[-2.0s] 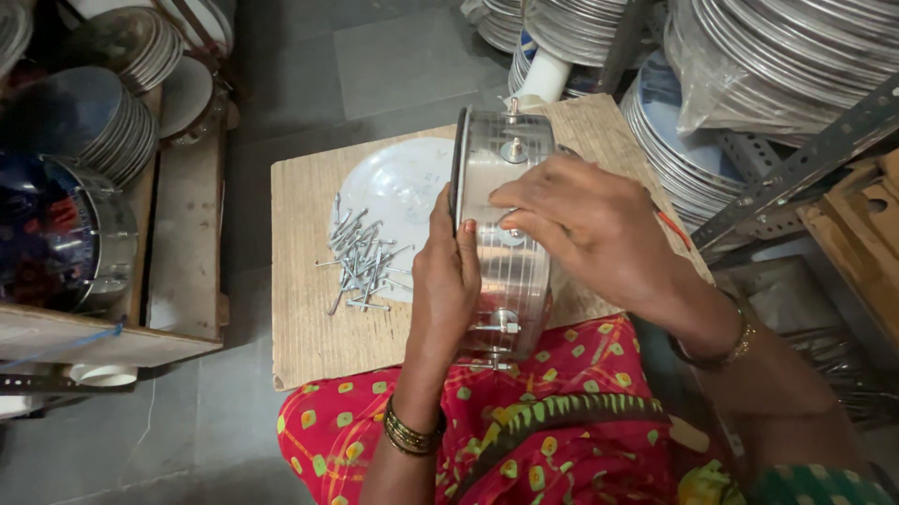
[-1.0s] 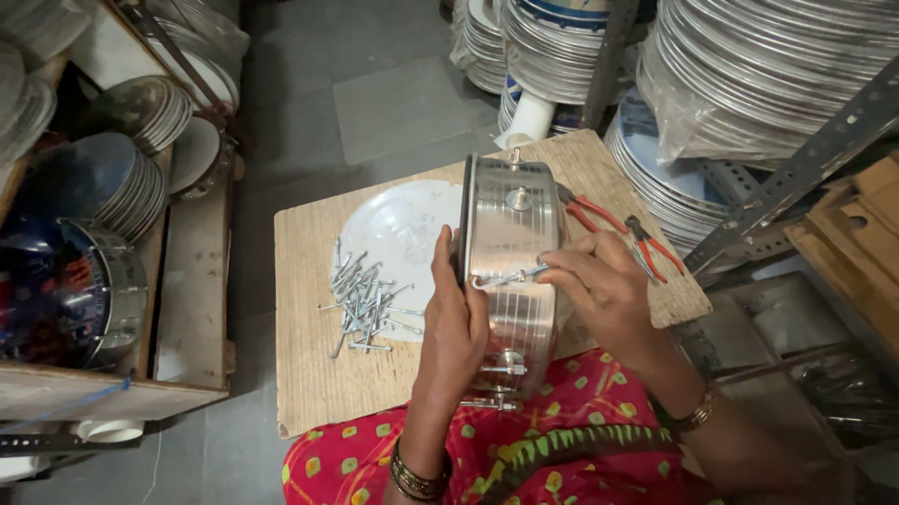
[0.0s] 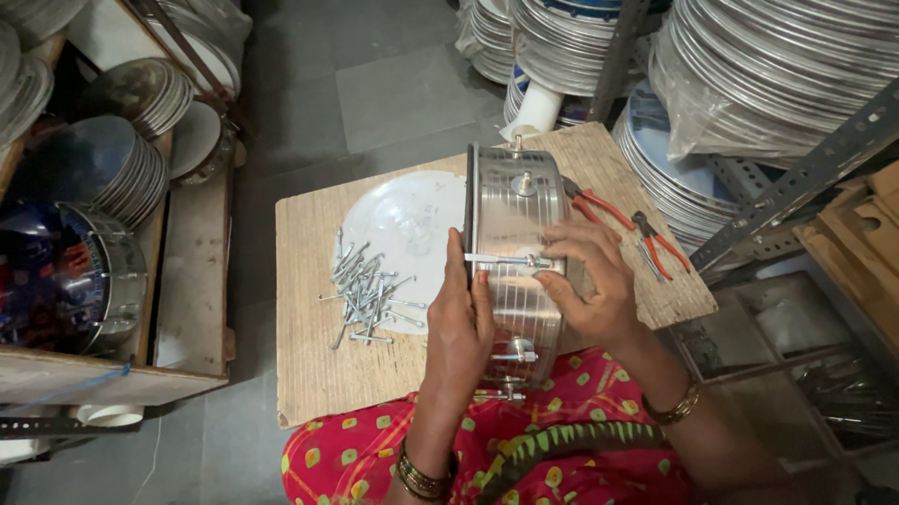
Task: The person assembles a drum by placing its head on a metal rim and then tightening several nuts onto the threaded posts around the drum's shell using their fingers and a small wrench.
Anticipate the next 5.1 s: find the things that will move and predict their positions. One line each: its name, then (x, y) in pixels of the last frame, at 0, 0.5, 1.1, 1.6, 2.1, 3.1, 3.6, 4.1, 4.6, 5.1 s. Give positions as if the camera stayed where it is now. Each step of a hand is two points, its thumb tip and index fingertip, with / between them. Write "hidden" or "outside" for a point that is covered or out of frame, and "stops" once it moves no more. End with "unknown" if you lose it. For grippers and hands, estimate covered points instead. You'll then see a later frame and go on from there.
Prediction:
steel drum shell with rim: (515, 269) (522, 268) (512, 270) (507, 274) (510, 272) (514, 275) (512, 268) (510, 273) (505, 272) (507, 289)
metal hook tension rod: (503, 260) (506, 259) (499, 270) (487, 279) (496, 281) (506, 286) (504, 279) (497, 286) (493, 288) (503, 329)
left hand: (480, 272)/(447, 226) (482, 275)/(465, 251) (479, 293)/(457, 266) (476, 306)/(451, 275) (482, 315)/(456, 282) (488, 320)/(463, 288) (487, 313)/(459, 280) (485, 318)/(457, 287) (479, 319)/(453, 286) (473, 276)/(438, 229)
right hand: (540, 274)/(551, 250) (545, 255)/(555, 231) (548, 267)/(544, 254) (539, 283)/(539, 273) (547, 267)/(569, 204) (547, 292)/(547, 279) (552, 283)/(547, 275) (535, 289)/(536, 278) (535, 284)/(535, 277) (526, 332)/(529, 324)

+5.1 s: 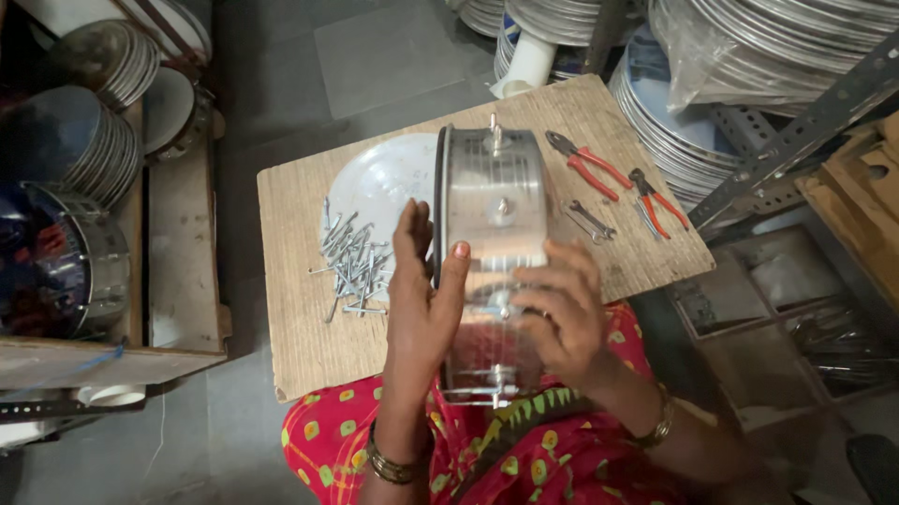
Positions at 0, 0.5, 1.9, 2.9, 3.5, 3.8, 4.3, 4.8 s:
steel drum shell with rim: (492, 264) (495, 264) (469, 292) (502, 206) (489, 196) (496, 203) (487, 215) (490, 234)
metal hook tension rod: (485, 310) (480, 291) stops
metal hook tension rod: (646, 220) (646, 220) (646, 220) (646, 220) (646, 220) (646, 220) (637, 239) (637, 230)
left hand: (455, 251)/(415, 203) (461, 265)/(442, 219) (420, 372)/(397, 327) (467, 177)/(449, 145) (448, 151)/(444, 125) (452, 176)/(446, 143) (449, 196)/(435, 160) (455, 212)/(432, 171)
right hand: (514, 307)/(516, 299) (508, 348)/(515, 327) (527, 265)/(513, 265) (612, 209)/(611, 202) (695, 230)/(695, 225) (656, 241)/(661, 238) (648, 251)/(655, 248) (669, 216)/(670, 203)

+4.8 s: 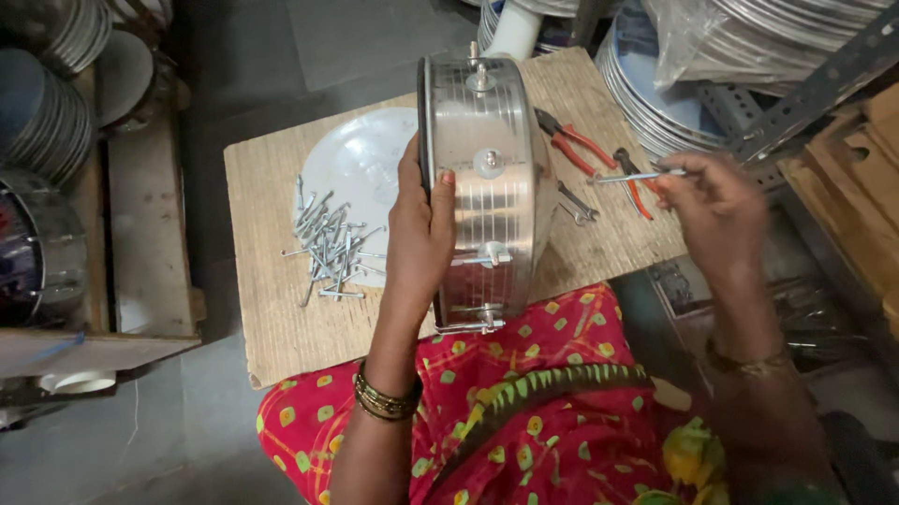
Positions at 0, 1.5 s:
metal hook tension rod: (635, 177) (530, 156)
right hand: (661, 179)/(663, 165) (552, 160)/(555, 143)

